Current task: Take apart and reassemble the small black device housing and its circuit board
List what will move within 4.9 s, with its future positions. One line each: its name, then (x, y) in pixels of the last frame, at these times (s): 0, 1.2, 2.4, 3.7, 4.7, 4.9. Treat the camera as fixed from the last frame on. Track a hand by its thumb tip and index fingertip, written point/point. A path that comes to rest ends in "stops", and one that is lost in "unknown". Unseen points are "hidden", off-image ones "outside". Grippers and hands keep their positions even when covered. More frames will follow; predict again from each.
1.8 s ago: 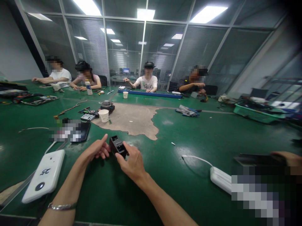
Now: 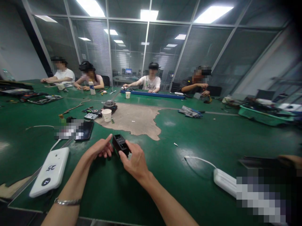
small black device housing: (121, 146) (122, 147) (133, 142) (122, 154) (124, 134) (132, 135)
green circuit board with blue display: hidden hidden (123, 152) hidden (121, 142) (121, 142)
left hand: (113, 136)/(113, 151) (111, 135)/(113, 151) (117, 142)/(115, 152) (111, 138)/(110, 147) (114, 132)/(115, 138) (115, 132)/(115, 139)
right hand: (123, 152)/(126, 141) (123, 153)/(125, 142) (135, 148)/(136, 140) (122, 163)/(126, 148) (123, 141)/(130, 129) (131, 140)/(137, 129)

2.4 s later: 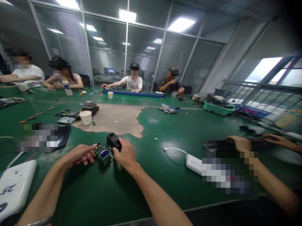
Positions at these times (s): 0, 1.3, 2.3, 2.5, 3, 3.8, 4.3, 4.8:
small black device housing: (114, 143) (102, 156) (104, 135) (113, 135) (117, 137) (112, 133) (99, 138) (98, 142)
green circuit board with blue display: (103, 154) hidden (101, 144) stops
left hand: (96, 145)/(95, 156) (89, 141)/(89, 151) (93, 134)/(95, 141) (94, 135)/(95, 142) (94, 133)/(95, 142) (95, 134)/(96, 137) (86, 132)/(90, 136) (89, 132)/(91, 138)
right hand: (116, 148)/(117, 139) (102, 166)/(106, 149) (102, 143)/(110, 130) (112, 140)/(117, 129) (116, 144)/(122, 132) (113, 139)/(118, 129) (99, 145)/(103, 134) (96, 149)/(101, 136)

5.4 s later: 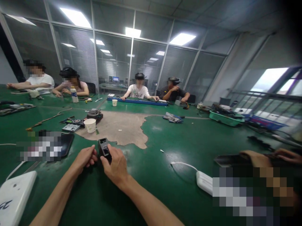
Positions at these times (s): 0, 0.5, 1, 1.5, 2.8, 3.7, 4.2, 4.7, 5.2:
small black device housing: (105, 150) (123, 146) (120, 150) (121, 150) (102, 155) (118, 146) (121, 149) (121, 149) (108, 149)
right hand: (104, 158)/(109, 145) (124, 152)/(127, 142) (121, 157)/(124, 145) (122, 157)/(125, 145) (103, 160)/(104, 149) (119, 152)/(122, 142) (122, 157)/(126, 143) (123, 156)/(126, 144) (111, 157)/(114, 146)

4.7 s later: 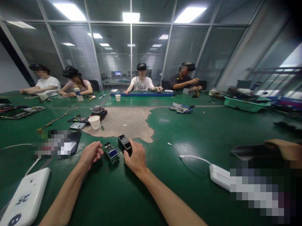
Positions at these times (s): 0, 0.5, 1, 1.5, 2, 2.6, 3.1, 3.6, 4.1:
small black device housing: (125, 144) (111, 146) (109, 147) (110, 151) (111, 152) (110, 149) (124, 142) stops
left hand: (101, 142)/(102, 146) (100, 143)/(101, 146) (96, 142)/(98, 145) (97, 142)/(98, 145) (99, 141)/(101, 148) (102, 142)/(105, 154) (105, 143)/(105, 155) (109, 148)/(107, 155) (110, 151)/(107, 157)
right hand: (127, 151)/(130, 139) (114, 154)/(116, 142) (111, 155)/(113, 143) (110, 155)/(112, 144) (112, 161)/(114, 147) (111, 157)/(116, 144) (126, 147)/(130, 138) (125, 152)/(129, 139) (128, 152)/(129, 140)

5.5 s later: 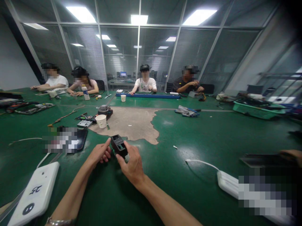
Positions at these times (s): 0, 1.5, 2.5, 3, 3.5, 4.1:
small black device housing: (119, 146) (118, 152) (130, 143) (128, 146) (129, 146) (119, 147)
left hand: (110, 140)/(111, 152) (116, 146)/(113, 155) (113, 143)/(112, 154) (118, 151)/(114, 158) (114, 144)/(113, 155) (112, 142)/(111, 155)
right hand: (121, 155)/(125, 141) (118, 161)/(122, 146) (131, 150)/(135, 138) (130, 155)/(134, 140) (130, 151)/(134, 139) (121, 156)/(124, 142)

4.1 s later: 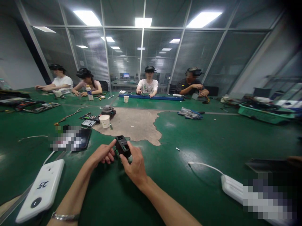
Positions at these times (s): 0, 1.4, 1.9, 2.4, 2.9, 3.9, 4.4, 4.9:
small black device housing: (123, 147) (121, 152) (122, 151) (124, 149) (121, 149) (131, 146) (129, 141) (121, 148)
left hand: (115, 142)/(115, 155) (118, 146)/(115, 154) (118, 146)/(116, 153) (116, 143)/(116, 152) (112, 139)/(114, 151) (115, 144)/(115, 147) (113, 144)/(113, 147) (111, 148)/(112, 151)
right hand: (124, 156)/(128, 142) (121, 162)/(124, 147) (121, 160)/(127, 145) (125, 154)/(130, 143) (123, 156)/(127, 144) (133, 153)/(137, 141) (130, 149)/(135, 138) (122, 155)/(126, 142)

